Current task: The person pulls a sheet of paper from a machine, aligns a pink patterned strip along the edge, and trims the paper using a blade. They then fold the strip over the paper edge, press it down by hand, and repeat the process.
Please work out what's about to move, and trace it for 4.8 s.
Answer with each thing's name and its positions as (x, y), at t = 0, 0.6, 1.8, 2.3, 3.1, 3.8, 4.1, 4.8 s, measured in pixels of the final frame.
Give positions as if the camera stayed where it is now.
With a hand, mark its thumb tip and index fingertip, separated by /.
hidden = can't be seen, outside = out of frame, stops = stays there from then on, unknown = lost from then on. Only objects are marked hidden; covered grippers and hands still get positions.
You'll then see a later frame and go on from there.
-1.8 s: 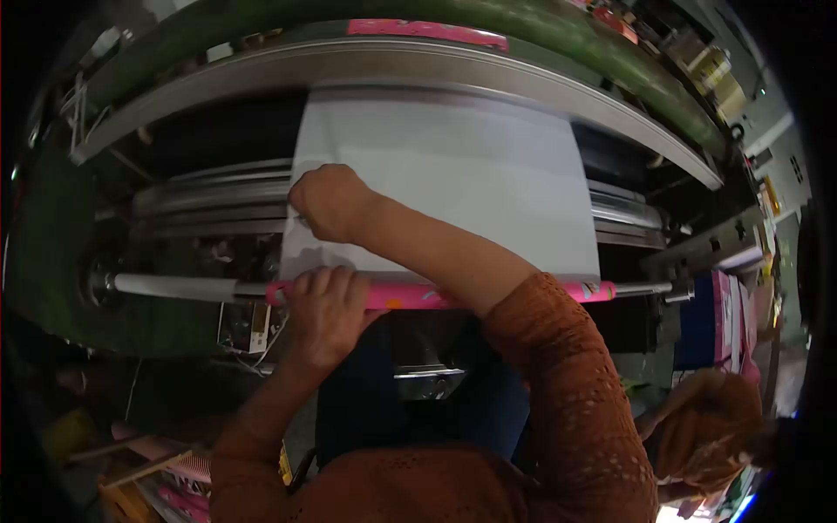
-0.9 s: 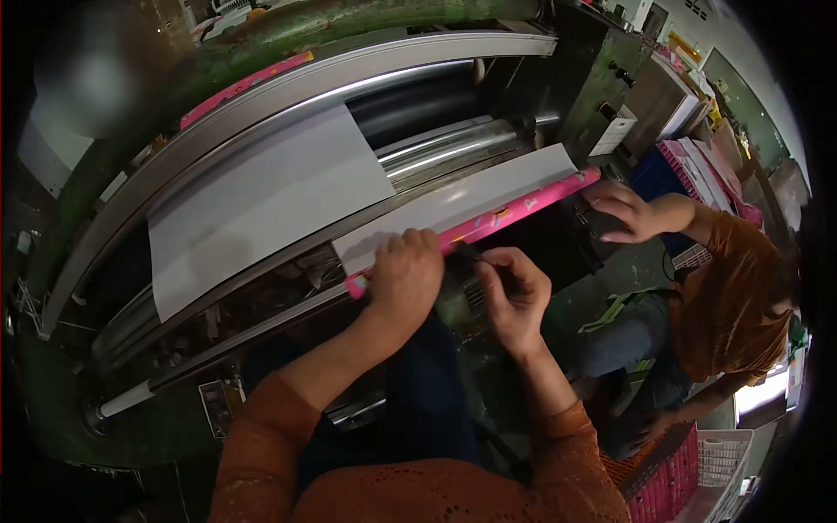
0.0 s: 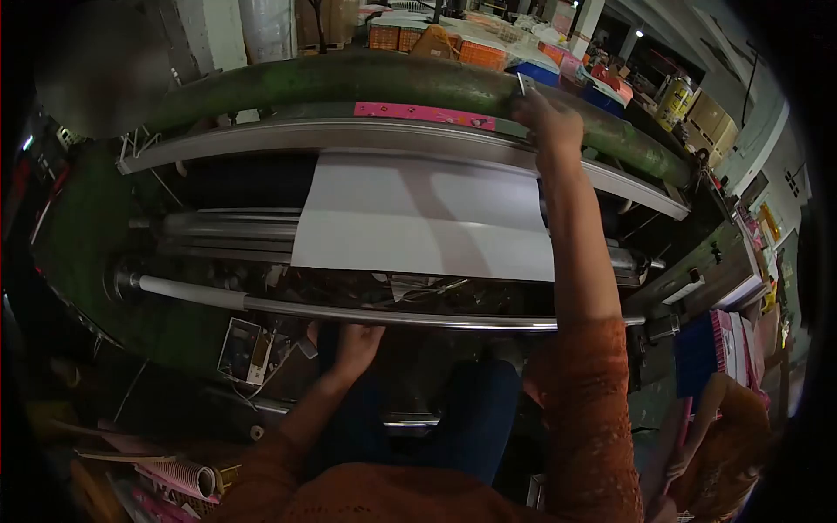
white-backed wrapping paper sheet: (425, 216) (424, 231) (420, 232) (415, 233) (423, 239) (430, 231) (424, 237) (427, 224)
pink patterned paper roll: (671, 386) (658, 480) hidden hidden hidden hidden hidden hidden
pink patterned paper roll: hidden hidden (414, 310) (429, 314) (421, 329) (428, 324) (424, 322) (426, 313)
left hand: (394, 324)/(391, 317) (328, 298)/(327, 293) (408, 330)/(407, 304) (427, 320)/(401, 307) (388, 272)/(388, 253) (435, 276)/(432, 244) (408, 382)/(412, 361) (364, 373)/(364, 366)
right hand: (524, 92)/(516, 104) (531, 311)/(525, 304) (519, 302)/(520, 293) (443, 312)/(458, 307) (456, 254)/(465, 251) (481, 274)/(501, 248) (483, 254)/(497, 233) (381, 331)/(383, 328)

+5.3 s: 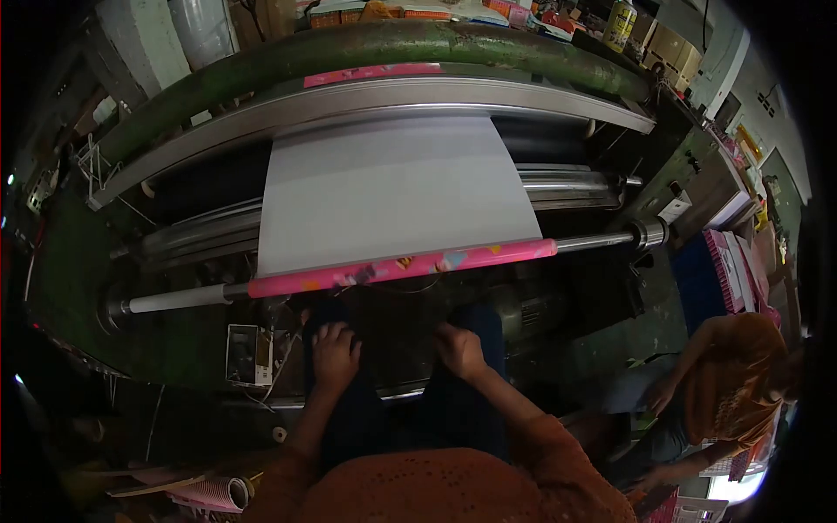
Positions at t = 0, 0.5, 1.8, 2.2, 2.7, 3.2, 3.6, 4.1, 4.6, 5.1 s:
small metal blade: hidden hidden hidden (515, 203) (574, 248) (637, 231) (446, 24) hidden hidden hidden
white-backed wrapping paper sheet: (392, 190) (392, 190) (392, 190) (392, 190) (392, 190) (392, 190) (392, 190) (386, 192) (387, 202) (370, 183)
pink patterned paper roll: (405, 267) (405, 267) (365, 268) (417, 276) (573, 242) (667, 424) (667, 424) (667, 424) (667, 424) hidden
left hand: (358, 342)/(352, 332) (366, 340)/(359, 335) (330, 300)/(311, 273) (318, 303)/(309, 271) (498, 259)/(496, 255) (609, 262)/(615, 240) (403, 302)/(401, 297) (296, 270)/(297, 265) (293, 308)/(303, 311) (271, 301)/(276, 299)
right hand: (431, 342)/(434, 339) (443, 345)/(444, 338) (271, 233)/(269, 230) (522, 205)/(525, 200) (576, 267)/(580, 262) (634, 250)/(633, 249) (451, 31)/(450, 41) (511, 236)/(507, 233) (520, 276)/(523, 285) (515, 225)/(518, 220)

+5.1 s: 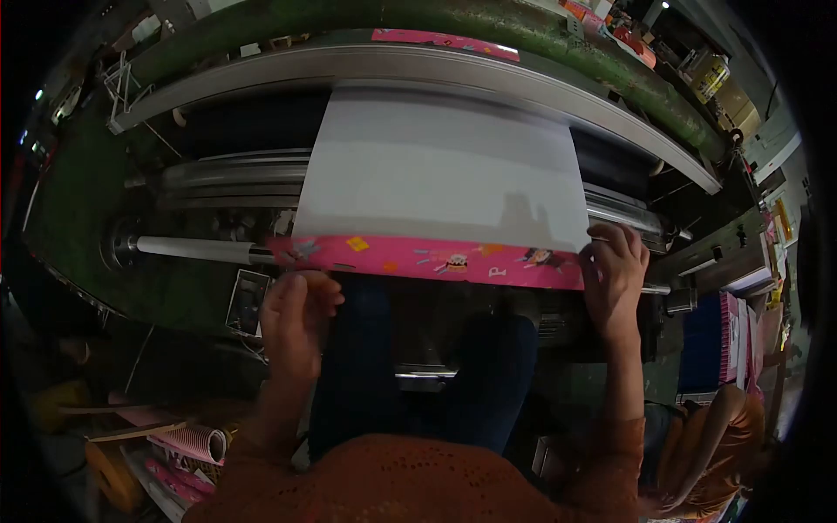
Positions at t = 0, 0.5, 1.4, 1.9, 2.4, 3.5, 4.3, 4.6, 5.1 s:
small metal blade: hidden hidden hidden hidden (587, 31) (414, 326) hidden hidden (314, 183)
white-backed wrapping paper sheet: (445, 167) (445, 167) (449, 176) (460, 172) (463, 176) (451, 164) stops
pink patterned paper roll: (432, 260) (445, 258) (445, 281) (451, 274) (456, 273) (446, 263) (446, 263) (446, 263) (397, 266)
left hand: (311, 283)/(317, 280) (433, 280)/(434, 249) (444, 239)/(431, 237) (456, 219)/(444, 184) (473, 209)/(473, 173) (398, 322)/(402, 312) (403, 331)/(397, 323) (405, 329)/(397, 324) (398, 315)/(390, 292)
right hand: (586, 258)/(592, 256) (493, 267)/(502, 257) (484, 236)/(497, 246) (507, 222)/(521, 203) (510, 272)/(531, 242) (413, 335)/(419, 328) (479, 353)/(481, 349) (475, 355)/(476, 350) (327, 183)/(327, 179)

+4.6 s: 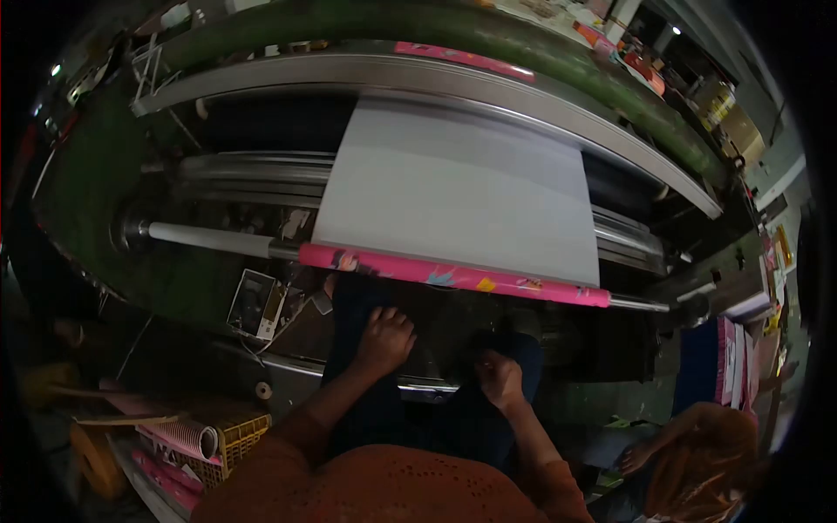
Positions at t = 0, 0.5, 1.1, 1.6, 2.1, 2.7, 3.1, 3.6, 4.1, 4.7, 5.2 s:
small metal blade: hidden (336, 186) (403, 203) (575, 285) (677, 346) (634, 116) hidden hidden hidden hidden hidden
pink patterned paper roll: (454, 277) (414, 272) (461, 268) (539, 292) (692, 307) (677, 472) (677, 472) (677, 472) (677, 472) hidden hidden
left hand: (412, 338)/(405, 332) (413, 320)/(408, 296) (394, 293)/(377, 261) (405, 287)/(417, 263) (646, 303)/(642, 302) (516, 349)/(520, 338) (375, 248)/(380, 236) (352, 269)/(360, 273) (336, 286)/(344, 285) (452, 290)/(457, 263) (470, 270)/(447, 263)
right hand: (479, 366)/(480, 361) (351, 187)/(351, 183) (417, 208)/(419, 204) (644, 281)/(652, 276) (657, 360)/(659, 359) (649, 136)/(647, 143) (479, 335)/(475, 345) (579, 301)/(577, 298) (574, 344)/(585, 328) (563, 270)/(573, 257) (495, 267)/(507, 272)

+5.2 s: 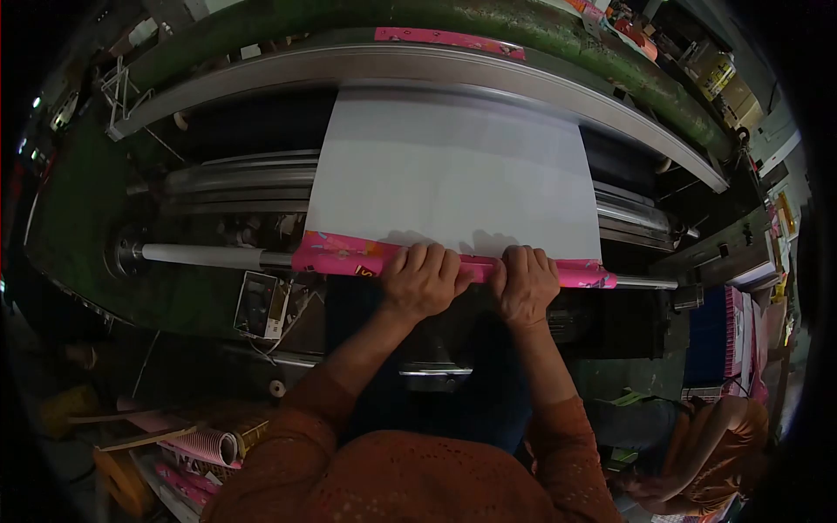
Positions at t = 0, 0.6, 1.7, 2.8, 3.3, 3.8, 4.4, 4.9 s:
small metal blade: hidden hidden (592, 27) (575, 26) (445, 330) (379, 261) (320, 196) (431, 205)
pink patterned paper roll: (458, 265) (464, 280) (468, 277) (457, 266) (457, 266) (457, 266) (421, 273) (474, 272)
left hand: (469, 265)/(444, 259) (444, 210)/(445, 201) (461, 332)/(463, 308) (412, 330)/(411, 326) (434, 328)/(439, 314) (418, 346)/(415, 337) (384, 286)/(368, 261) (378, 289)/(370, 261)
right hand: (495, 258)/(508, 263) (499, 219)/(511, 208) (527, 238)/(543, 207) (576, 19)/(568, 24) (450, 341)/(448, 339) (491, 348)/(490, 347) (337, 198)/(337, 194) (441, 208)/(443, 201)

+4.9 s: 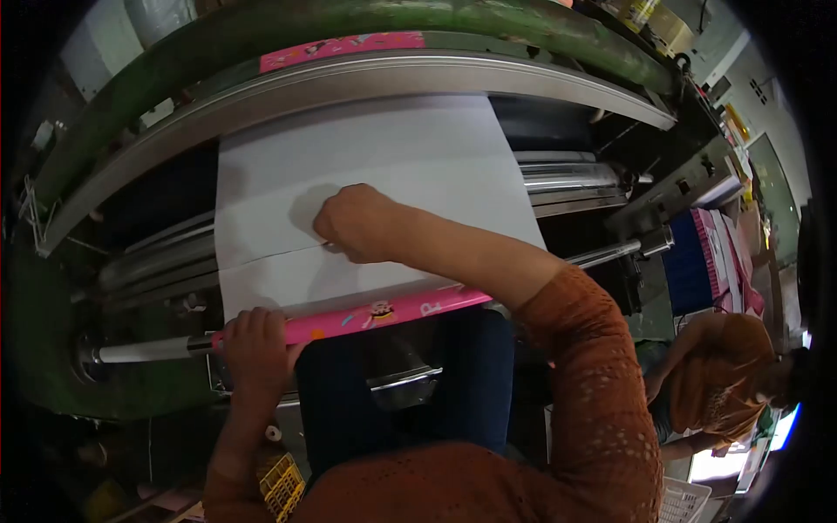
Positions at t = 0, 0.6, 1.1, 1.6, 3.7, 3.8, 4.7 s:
small metal blade: (327, 245) (595, 246) (645, 198) hidden hidden hidden hidden
white-backed wrapping paper sheet: (366, 160) (366, 160) (366, 160) (366, 160) (329, 209) (378, 202) (333, 213)
pink patterned paper roll: (382, 314) (608, 271) (717, 264) hidden hidden hidden hidden
left hand: (304, 344)/(283, 322) (489, 285)/(486, 283) (608, 295)/(612, 285) (290, 290)/(297, 278) (317, 354)/(318, 341) (384, 317)/(377, 324) (275, 355)/(274, 352)
right hand: (341, 243)/(341, 235) (600, 262)/(605, 258) (644, 218)/(643, 218) (372, 201)/(363, 210) (432, 271)/(433, 273) (423, 263)/(424, 265) (336, 231)/(339, 233)

